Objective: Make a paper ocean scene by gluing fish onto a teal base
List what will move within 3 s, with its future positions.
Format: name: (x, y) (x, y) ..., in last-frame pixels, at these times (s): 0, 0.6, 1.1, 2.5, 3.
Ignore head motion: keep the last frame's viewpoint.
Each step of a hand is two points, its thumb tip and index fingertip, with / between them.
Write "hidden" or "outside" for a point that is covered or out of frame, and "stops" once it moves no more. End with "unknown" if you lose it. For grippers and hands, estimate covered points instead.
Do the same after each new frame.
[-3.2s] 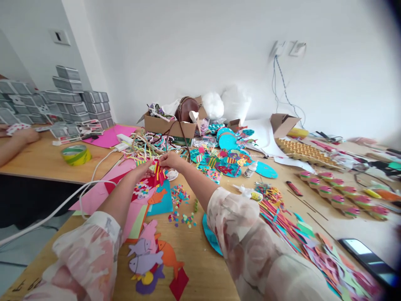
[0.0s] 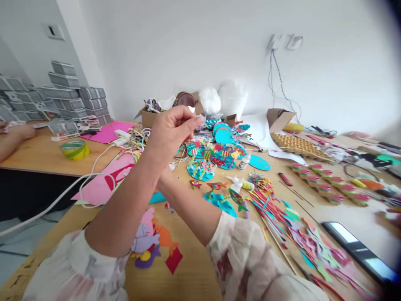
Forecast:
left hand: (199, 119)/(196, 126) (219, 219)/(223, 218) (182, 254)/(196, 250) unknown
right hand: (146, 152)/(142, 148) (250, 281)/(239, 281) (288, 274)/(281, 271) (275, 270)/(267, 274) (250, 288)/(245, 297)

